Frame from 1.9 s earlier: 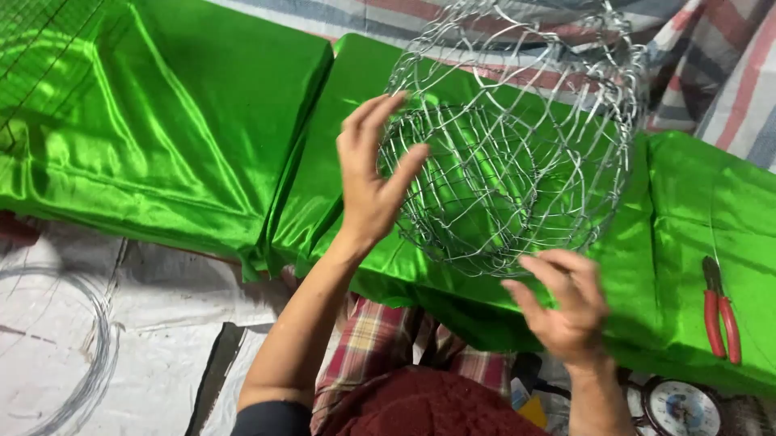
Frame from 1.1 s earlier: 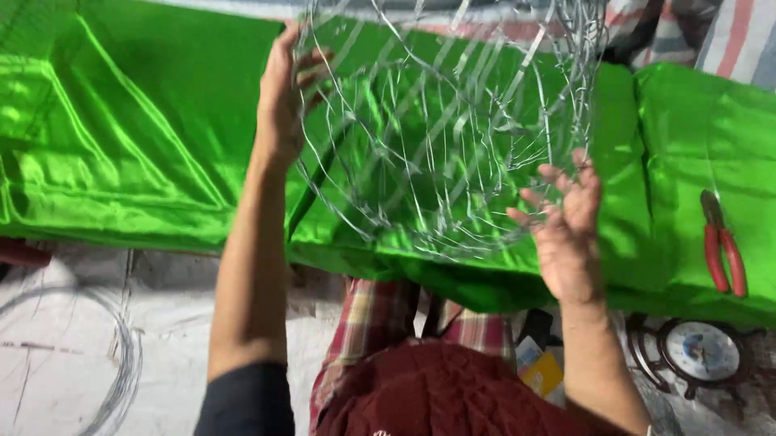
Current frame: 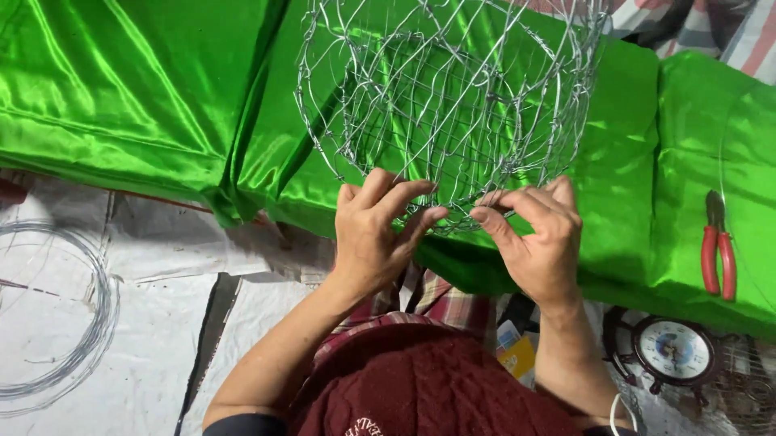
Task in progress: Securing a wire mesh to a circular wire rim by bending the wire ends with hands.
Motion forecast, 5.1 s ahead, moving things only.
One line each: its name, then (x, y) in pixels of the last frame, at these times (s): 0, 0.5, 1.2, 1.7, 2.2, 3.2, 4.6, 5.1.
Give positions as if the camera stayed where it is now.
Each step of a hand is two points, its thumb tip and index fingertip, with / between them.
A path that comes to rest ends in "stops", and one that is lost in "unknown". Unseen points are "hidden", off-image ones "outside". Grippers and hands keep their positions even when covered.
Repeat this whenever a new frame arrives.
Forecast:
left hand: (446, 211)/(432, 185) (431, 194)/(418, 194) (432, 206)/(418, 164) (423, 204)/(419, 190) (286, 114)/(250, 69) (276, 56)/(281, 49) (356, 146)/(364, 131) (359, 149)/(377, 141)
right hand: (471, 210)/(488, 210) (481, 209)/(492, 207) (514, 194)/(529, 176) (509, 205)/(521, 193) (592, 123)/(589, 83) (518, 199)/(572, 160) (438, 206)/(455, 199) (438, 209)/(456, 206)

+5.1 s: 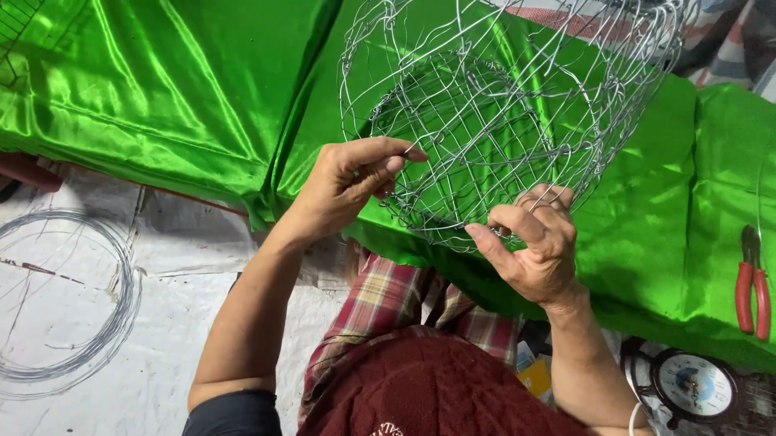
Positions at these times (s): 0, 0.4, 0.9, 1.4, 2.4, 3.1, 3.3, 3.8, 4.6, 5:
left hand: (402, 159)/(420, 153) (425, 183)/(420, 126) (418, 169)/(411, 125) (464, 222)/(459, 189) (486, 223)/(456, 223) (486, 226)/(453, 226) (486, 224)/(453, 224) (471, 197)/(471, 191) (335, 38)/outside (331, 85)/(331, 75)
right hand: (472, 223)/(491, 222) (469, 221)/(490, 222) (469, 219)/(486, 214) (498, 218)/(524, 189) (522, 200)/(546, 179) (511, 197)/(521, 217) (515, 199)/(523, 204) (528, 199)/(529, 204) (591, 212)/(629, 161) (568, 240)/(648, 217)

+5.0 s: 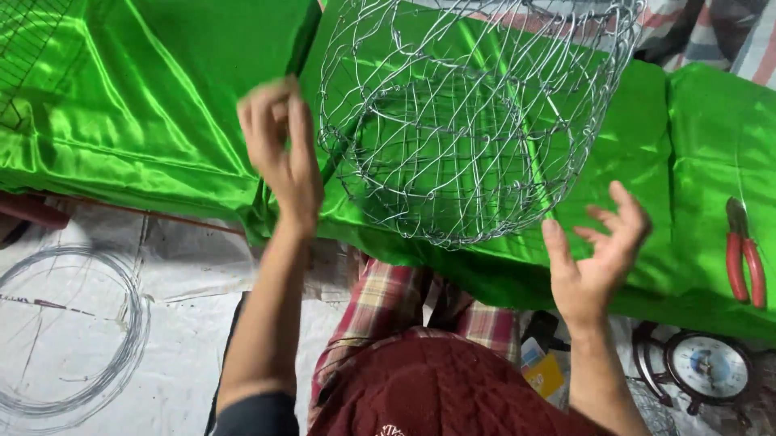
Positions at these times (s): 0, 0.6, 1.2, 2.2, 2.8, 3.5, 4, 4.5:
silver wire mesh basket: (467, 109) (465, 104) (466, 108) (477, 105) (468, 97) (543, 106) (486, 107) (492, 114)
left hand: (302, 98)/(301, 88) (429, 223)/(418, 198) (450, 230)/(417, 199) (389, 208)/(367, 189) (317, 183)/(310, 159) (291, 184)/(273, 167) (404, 188)/(365, 137) (468, 227)/(463, 210)
right hand: (547, 219)/(618, 187) (442, 222)/(481, 183) (453, 225)/(481, 183) (484, 208)/(536, 152) (508, 142)/(520, 131) (654, 145)/(661, 133) (506, 176)/(555, 147) (591, 204)/(611, 185)

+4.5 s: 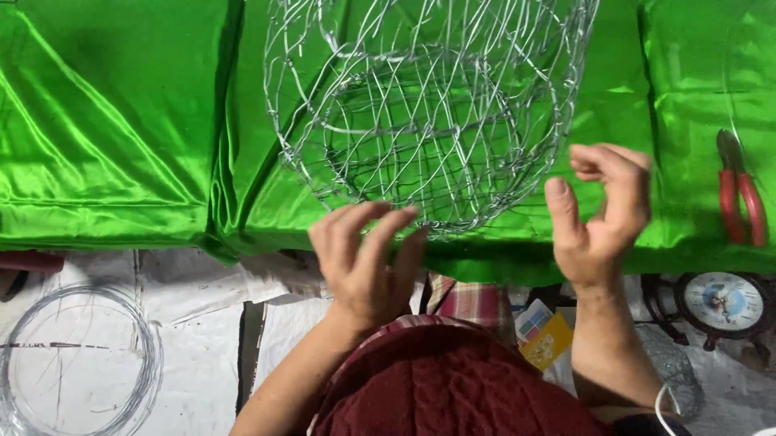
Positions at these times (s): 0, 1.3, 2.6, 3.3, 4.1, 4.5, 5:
silver wire mesh basket: (424, 94) (425, 97) (415, 89) (406, 85) stops
left hand: (422, 223)/(411, 208) (429, 200)/(428, 181) (445, 219)/(392, 192) (227, 108)/(231, 59) (400, 206)/(375, 180) (409, 212)/(378, 208) (402, 209)/(378, 206)
right hand: (555, 175)/(576, 150) (478, 191)/(495, 153) (474, 194)/(504, 145) (532, 146)/(556, 93) (448, 195)/(489, 141) (450, 190)/(465, 163) (441, 200)/(467, 159)

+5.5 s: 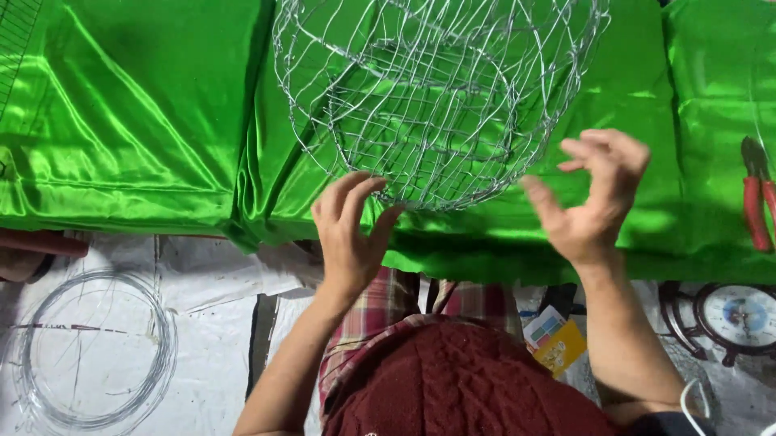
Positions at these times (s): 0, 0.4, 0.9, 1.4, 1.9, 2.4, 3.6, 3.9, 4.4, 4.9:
silver wire mesh basket: (434, 78) (422, 80) (417, 80) (429, 69) (470, 70) (500, 92) (509, 87) (489, 84) (475, 72) (478, 58)
left hand: (406, 206)/(382, 180) (467, 205)/(429, 166) (458, 195)/(429, 183) (272, 108)/(248, 78) (294, 65)/(276, 17) (309, 107)/(288, 53) (280, 40)/outside (315, 22)/outside (353, 82)/(326, 42) (356, 70)/(383, 90)
right hand: (526, 173)/(570, 139) (493, 175)/(496, 166) (489, 171)/(495, 175) (599, 74)/(585, 41) (584, 106)/(606, 62) (575, 141)/(619, 104) (549, 173)/(617, 140) (543, 168)/(578, 142) (637, 122)/(714, 40) outside

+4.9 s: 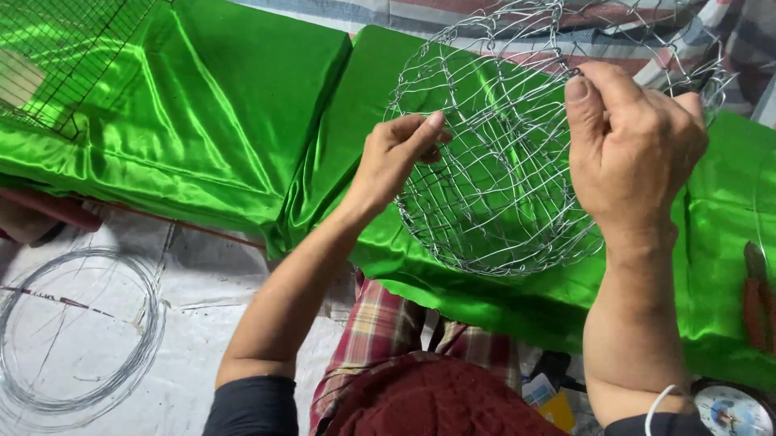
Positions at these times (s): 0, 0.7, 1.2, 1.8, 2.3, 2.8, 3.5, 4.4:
silver wire mesh basket: (540, 133) (537, 132) (517, 142) (531, 143) (523, 149) (523, 150) (516, 150) (514, 150)
left hand: (437, 120)/(448, 140) (424, 131)/(410, 103) (478, 197)/(468, 193) (456, 232)/(449, 212) (462, 205)/(473, 207) (474, 249)/(462, 215) (479, 238)/(458, 215) (484, 262)/(456, 207)
right hand: (570, 70)/(582, 66) (566, 73)/(575, 72) (553, 62)/(554, 41) (542, 232)/(569, 210) (505, 216)/(514, 215) (514, 249)/(550, 227) (498, 247)/(536, 230) (516, 251)/(540, 229)

